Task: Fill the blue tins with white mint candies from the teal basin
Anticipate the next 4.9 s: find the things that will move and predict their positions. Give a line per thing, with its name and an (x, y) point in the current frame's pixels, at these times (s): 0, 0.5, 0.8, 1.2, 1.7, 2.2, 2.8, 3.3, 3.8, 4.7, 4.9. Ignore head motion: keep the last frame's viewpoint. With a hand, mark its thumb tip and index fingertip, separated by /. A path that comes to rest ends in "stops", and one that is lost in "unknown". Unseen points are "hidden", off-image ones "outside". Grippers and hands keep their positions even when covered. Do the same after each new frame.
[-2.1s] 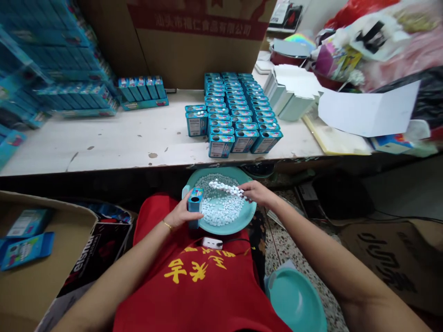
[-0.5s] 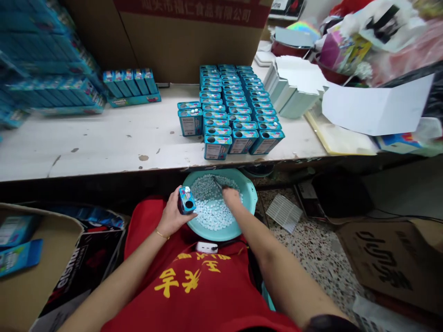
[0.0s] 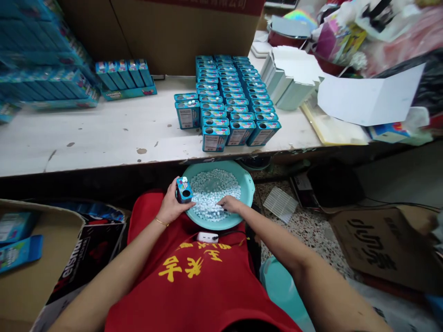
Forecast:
blue candy tin: (183, 190) (196, 189) (199, 187) (190, 187) (185, 186) (196, 189) (186, 189) (184, 188) (195, 190) (193, 186) (189, 186)
narrow metal scoop: (209, 207) (216, 188) (213, 189) (221, 187) (212, 203) (212, 192) (217, 189) (213, 203) (215, 193) (224, 201) (221, 203)
left hand: (194, 202)/(179, 177) (204, 201)/(192, 174) (207, 201)/(196, 173) (200, 198)/(184, 174) (197, 198)/(180, 173) (204, 201)/(191, 174) (197, 200)/(180, 176) (196, 200)/(178, 175) (203, 201)/(191, 175) (205, 195)/(186, 174) (201, 193)/(182, 173)
right hand: (224, 208)/(217, 209) (235, 188)/(227, 191) (226, 184)/(223, 184) (235, 189)/(228, 188) (227, 206)/(221, 203) (227, 188)/(225, 190) (231, 192)/(225, 191) (231, 206)/(222, 205) (231, 191)/(225, 196) (236, 201)/(234, 204) (234, 203)/(231, 206)

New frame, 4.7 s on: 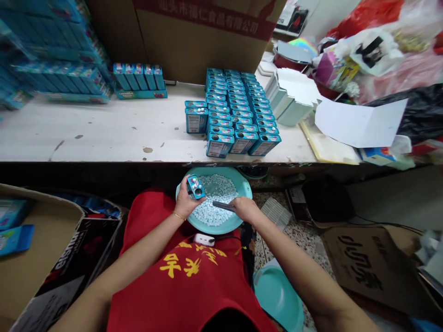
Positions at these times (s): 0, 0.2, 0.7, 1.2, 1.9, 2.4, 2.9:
blue candy tin: (195, 188) (191, 188) (182, 164) (194, 126) stops
narrow metal scoop: (224, 206) (221, 208) (221, 207) (245, 187) (287, 154) (280, 142) (280, 142)
teal basin of white candies: (215, 200) (215, 200) (215, 200) (215, 200) (215, 200) (217, 193) (203, 210)
left hand: (206, 198)/(189, 176) (202, 196)/(185, 175) (195, 176)/(179, 151) (188, 144)/(184, 133) (177, 208)/(174, 203) (189, 205)/(188, 201) (171, 261)/(162, 250)

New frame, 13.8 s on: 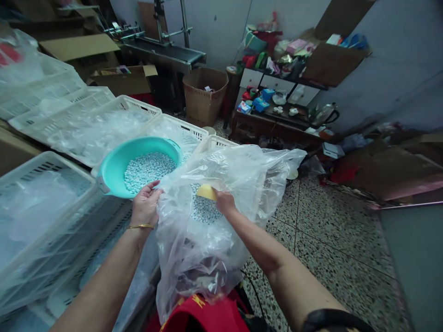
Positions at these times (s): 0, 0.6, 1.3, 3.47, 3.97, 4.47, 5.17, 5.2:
yellow plastic bowl: (206, 192) (215, 205) (196, 168) (209, 204) (220, 204) (229, 203) (190, 151) (182, 147)
large clear plastic bag of candies: (218, 217) (221, 214) (209, 226) (219, 211) (219, 218) (222, 225) (208, 223) (206, 221)
left hand: (166, 188)/(159, 180) (186, 197)/(184, 185) (168, 206)/(161, 188) (174, 211)/(187, 206) (182, 177)/(174, 178) (178, 177)/(182, 177) (172, 205)/(162, 191) (170, 210)/(160, 196)
right hand: (220, 199)/(214, 188) (226, 211)/(222, 204) (216, 172)/(209, 171) (214, 196)/(214, 192) (235, 208)/(229, 195) (245, 210)/(240, 196) (206, 154)/(203, 145) (199, 150)/(195, 141)

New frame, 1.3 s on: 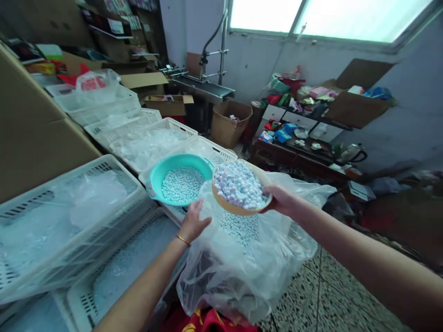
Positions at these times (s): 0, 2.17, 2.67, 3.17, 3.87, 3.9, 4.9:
yellow plastic bowl: (241, 187) (235, 223) (248, 226) (259, 226) (235, 171) (229, 167) (254, 187)
large clear plastic bag of candies: (246, 244) (255, 231) (253, 239) (256, 246) (246, 241) (245, 239) (239, 237)
left hand: (208, 217)/(203, 199) (215, 222)/(225, 220) (223, 193)/(212, 192) (218, 192)/(220, 193) (214, 217)/(203, 202) (212, 221)/(201, 206) (207, 213)/(207, 210)
right hand: (261, 194)/(252, 191) (241, 216)/(240, 213) (264, 233)/(257, 218) (278, 237)/(270, 221) (252, 176)/(246, 168) (245, 172)/(240, 164) (279, 192)/(274, 166)

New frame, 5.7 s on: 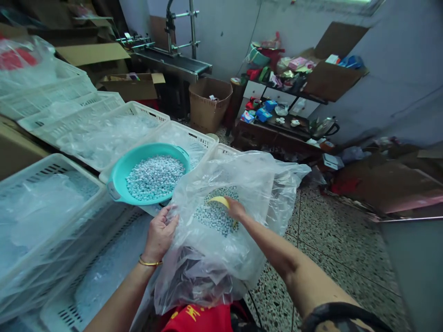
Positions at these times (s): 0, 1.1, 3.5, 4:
yellow plastic bowl: (221, 208) (209, 163) (212, 215) (227, 216)
large clear plastic bag of candies: (225, 224) (215, 235) (226, 221) (224, 236)
left hand: (181, 214)/(177, 205) (172, 215)/(174, 206) (176, 218)/(170, 210) (169, 220)/(165, 208)
right hand: (227, 212)/(222, 199) (226, 171)/(221, 159) (219, 216)/(214, 207) (244, 220)/(237, 214)

